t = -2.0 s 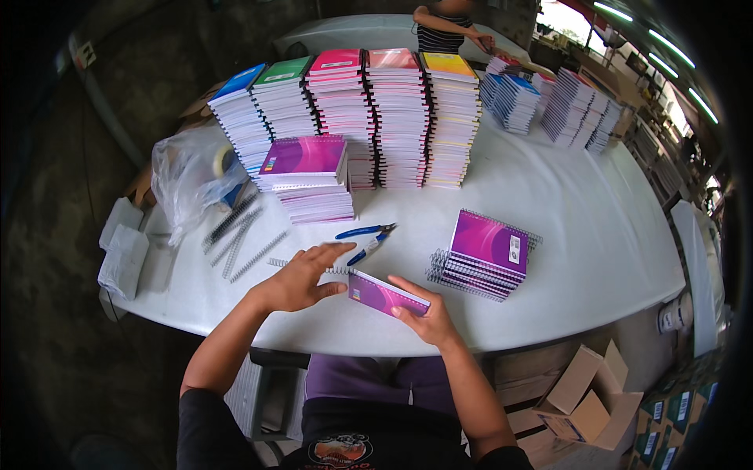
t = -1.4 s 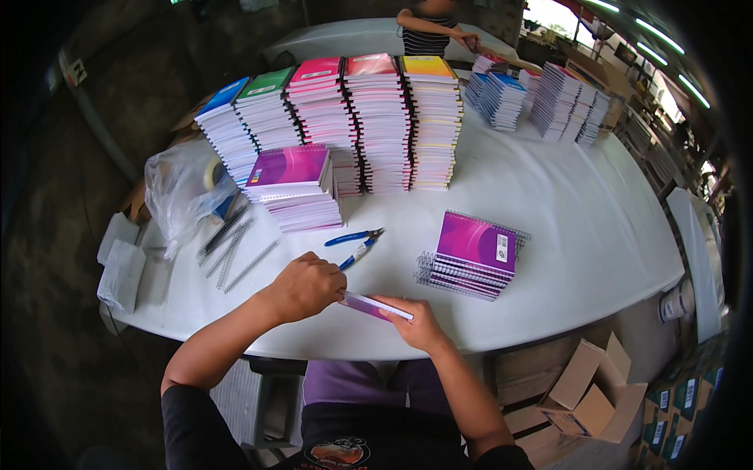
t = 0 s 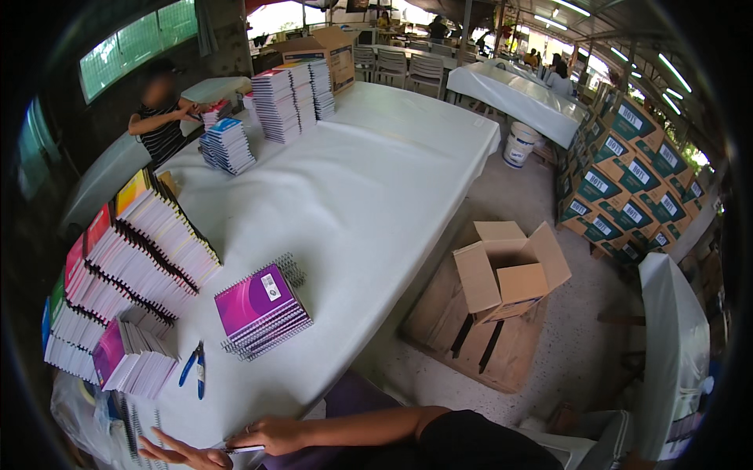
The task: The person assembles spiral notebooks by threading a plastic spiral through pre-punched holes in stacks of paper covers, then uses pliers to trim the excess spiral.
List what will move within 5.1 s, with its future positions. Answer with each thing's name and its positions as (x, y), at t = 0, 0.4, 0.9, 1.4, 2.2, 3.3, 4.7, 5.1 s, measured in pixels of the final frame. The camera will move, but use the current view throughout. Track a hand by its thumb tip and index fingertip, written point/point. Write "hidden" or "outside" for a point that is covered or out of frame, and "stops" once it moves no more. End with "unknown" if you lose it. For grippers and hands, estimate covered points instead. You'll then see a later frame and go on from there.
purple notebook: (245, 449) (244, 429) (257, 406) (254, 406) (242, 412) (253, 297) stops
purple notebook: (108, 350) (108, 350) (108, 350) (108, 350) (108, 350) (108, 350) (106, 357) (224, 409)
black spiral coil: (221, 448) (211, 429) (197, 426) (199, 427) (196, 448) (250, 274) stops
left hand: (242, 443)/(184, 436) (280, 449)/(233, 425) (247, 417)/(236, 402) (251, 414)/(243, 400) (251, 416)/(237, 412) (230, 317)/(227, 323) (125, 370)/(108, 349) (235, 434)/(202, 414)
right hand: (261, 444)/(228, 441) (251, 434)/(227, 424) (249, 418)/(240, 412) (247, 417)/(243, 415) (245, 425)/(239, 417) (286, 284)/(289, 265) (292, 332)/(290, 314) (228, 401)/(216, 396)

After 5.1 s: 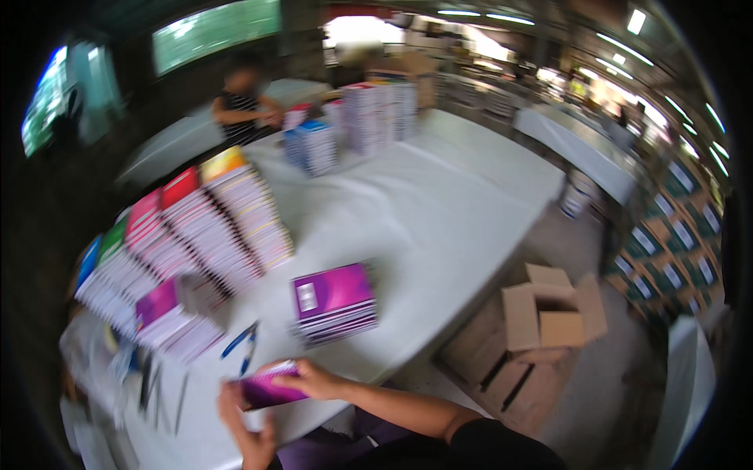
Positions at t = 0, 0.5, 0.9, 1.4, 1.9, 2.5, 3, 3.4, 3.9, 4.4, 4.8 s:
purple notebook: (271, 387) (269, 387) (278, 386) (274, 383) (276, 385) (282, 389) (283, 419) (292, 420) (298, 426) (252, 403) (294, 396)
black spiral coil: hidden (183, 383) (208, 385) (236, 392) (214, 390) (218, 383) (241, 420) (243, 414) (232, 418) (243, 396) (231, 400)
left hand: (273, 412)/(246, 386) (186, 388)/(177, 377) (196, 387)/(202, 391) (232, 391)/(235, 398) (240, 392)/(236, 379) (253, 398)/(245, 384) (292, 428)/(237, 403) (316, 445)/(265, 412) (319, 431)/(267, 398) (310, 412)/(300, 388) (290, 402)/(289, 390)
right hand: (278, 380)/(265, 372) (280, 390)/(268, 381) (284, 392)/(268, 383) (289, 382)/(277, 371) (290, 386)/(277, 375) (290, 391)/(275, 381) (304, 416)/(279, 409) (302, 423)/(275, 413) (297, 422)/(275, 410) (294, 411)/(282, 401) (288, 406)/(279, 395)

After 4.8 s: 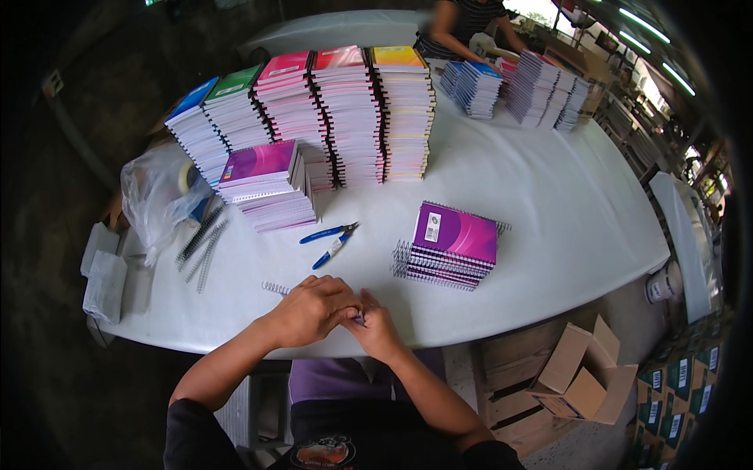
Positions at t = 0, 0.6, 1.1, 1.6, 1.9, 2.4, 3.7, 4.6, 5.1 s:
purple notebook: (356, 316) (346, 309) (329, 304) (329, 303) (330, 303) (330, 300) (329, 281) (461, 231) (460, 231)
black spiral coil: (286, 290) (276, 303) (318, 290) (325, 283) (325, 283) (331, 278) (332, 258) (471, 211) (467, 209)
left hand: (351, 321)/(357, 308) (349, 319)/(346, 311) (336, 302)/(323, 279) (331, 293)/(318, 274) (331, 293)/(319, 275) (327, 289)/(317, 273) (294, 289)/(264, 277) (434, 232)/(426, 215) (308, 199)/(304, 161)
right hand: (340, 322)/(338, 306) (336, 316)/(334, 312) (332, 312)/(336, 304) (332, 308)/(337, 302) (332, 308)/(338, 302) (331, 306)/(338, 301) (348, 283)/(339, 276) (495, 247)/(499, 232) (503, 283)/(530, 269)

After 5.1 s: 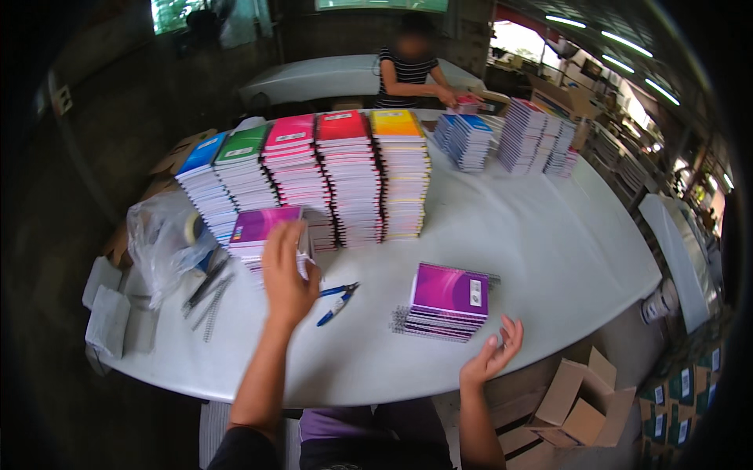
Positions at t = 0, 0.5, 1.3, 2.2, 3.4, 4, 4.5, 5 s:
purple notebook: (261, 226) (313, 291) (358, 364) (353, 350) (355, 360) (357, 367) (365, 352) (364, 359)
black spiral coil: hidden hidden (207, 295) hidden hidden (318, 359) (322, 346) (307, 341)
left hand: (309, 265)/(304, 231) (289, 319)/(301, 300) (220, 301)/(211, 292) (325, 359)/(332, 352) (331, 370)/(327, 362) (333, 374)/(329, 367) (316, 349)/(313, 354) (318, 343)/(317, 339)
right hand: (490, 334)/(514, 319) (377, 337)/(365, 324) (368, 367)/(361, 355) outside (479, 465)/(482, 461) (366, 373)/(362, 362) (374, 359)/(367, 344) (373, 365)/(363, 351)

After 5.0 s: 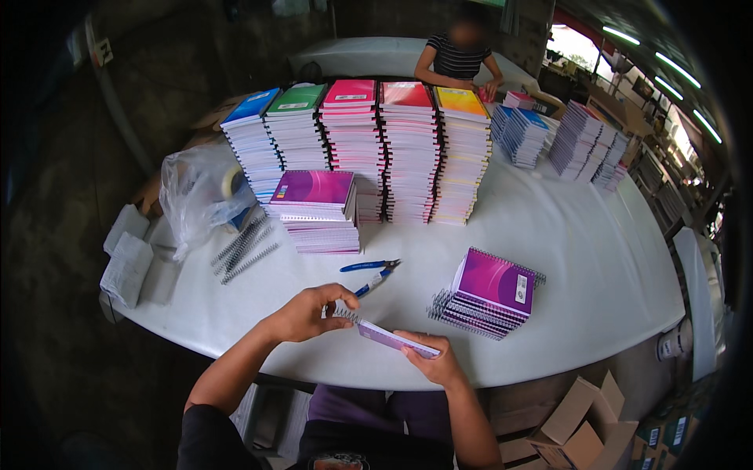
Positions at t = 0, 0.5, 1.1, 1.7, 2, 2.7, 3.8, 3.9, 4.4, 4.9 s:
purple notebook: (398, 341) (398, 339) (397, 348) (380, 374) (384, 377) (387, 362) (332, 333) (327, 342) (510, 268) (497, 280)
black spiral coil: (341, 313) (358, 315) (321, 306) (313, 327) (324, 332) (331, 327) (332, 323) (325, 333) (507, 286) (482, 301)
left hand: (353, 317)/(353, 312) (359, 327)/(368, 307) (368, 337)/(369, 310) (364, 415)/(354, 366) (373, 424)/(377, 372) (405, 378)/(402, 328) (398, 357)/(405, 345) (401, 358)/(408, 344) (471, 282)/(476, 266) (460, 272)/(449, 272)
right hand: (404, 349)/(397, 333) (406, 345)/(401, 330) (403, 354)/(396, 338) (386, 372)/(369, 356) (380, 373)/(367, 353) (377, 373)/(376, 349) (381, 352)/(379, 345) (381, 355)/(380, 347) (524, 304)/(531, 281) (531, 302)/(532, 285)

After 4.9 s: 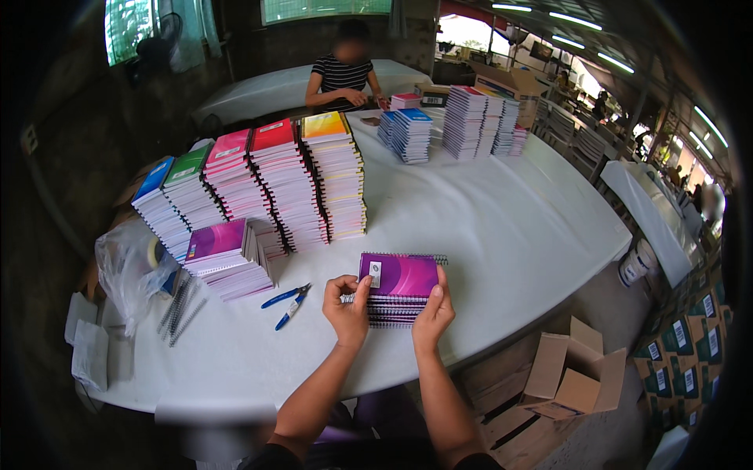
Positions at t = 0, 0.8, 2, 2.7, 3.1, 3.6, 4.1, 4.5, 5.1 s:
purple notebook: (216, 240) (224, 258) (314, 357) (318, 344) (316, 346) (318, 345) (316, 350) (317, 353) (328, 374)
black spiral coil: hidden hidden (195, 304) (277, 342) (274, 337) (249, 323) (244, 333) (261, 327) (269, 346)
left hand: (362, 278)/(353, 281) (231, 290)/(236, 271) (197, 313)/(189, 311) (272, 349)/(274, 352) (271, 340)/(275, 351) (280, 341)/(280, 325) (283, 348)/(281, 333) (315, 390)/(291, 346) (320, 413)/(295, 368)
right hand: (439, 285)/(438, 268) (372, 335)/(367, 314) (326, 359)/(317, 348) (330, 350)/(320, 335) (329, 352)/(319, 339) (329, 353)/(318, 338) (326, 355)/(314, 341) (327, 359)/(314, 342) (328, 382)/(311, 362)

